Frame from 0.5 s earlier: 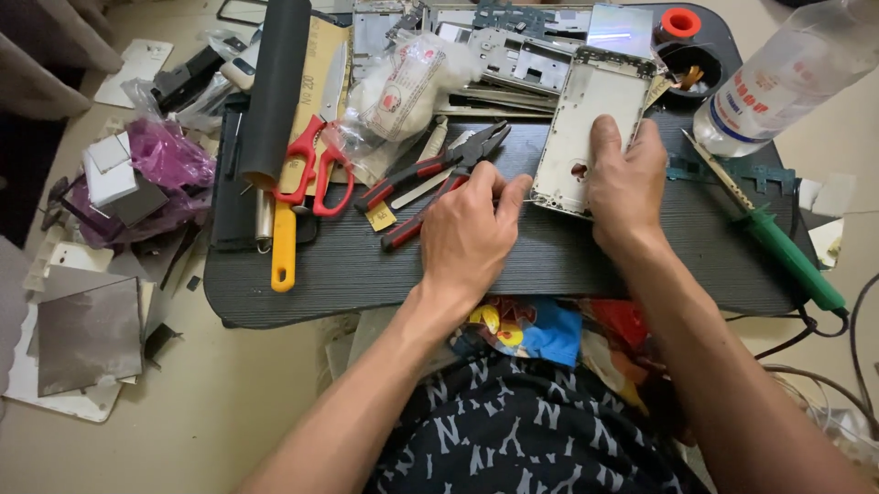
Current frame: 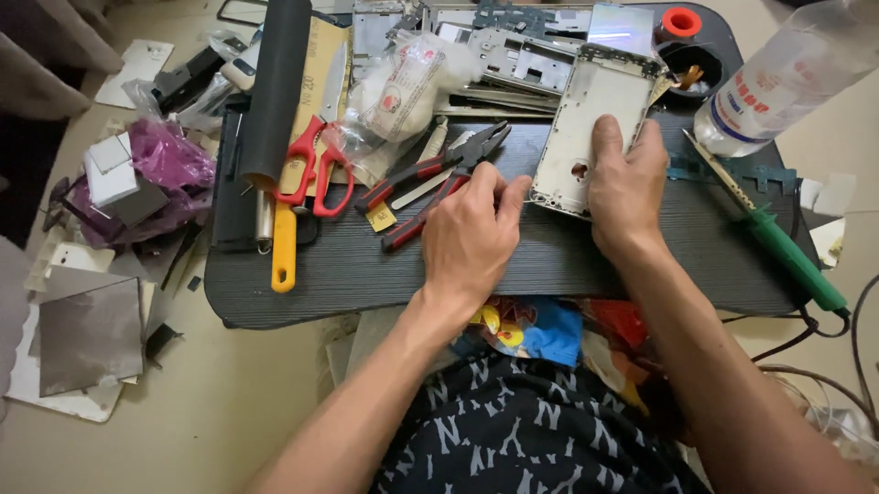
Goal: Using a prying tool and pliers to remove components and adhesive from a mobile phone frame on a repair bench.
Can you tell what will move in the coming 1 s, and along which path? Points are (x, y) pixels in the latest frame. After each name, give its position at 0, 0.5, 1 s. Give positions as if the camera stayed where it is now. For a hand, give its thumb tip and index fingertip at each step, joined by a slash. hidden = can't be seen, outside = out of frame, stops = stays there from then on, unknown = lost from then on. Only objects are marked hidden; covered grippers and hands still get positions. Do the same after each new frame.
silver phone back housing: (593, 130) (609, 128) (610, 125)
left hand: (529, 182)/(502, 208) (536, 200)/(522, 208) (528, 201)/(521, 205)
right hand: (611, 113)/(607, 126) (618, 123)/(645, 116) (587, 128)/(668, 112)

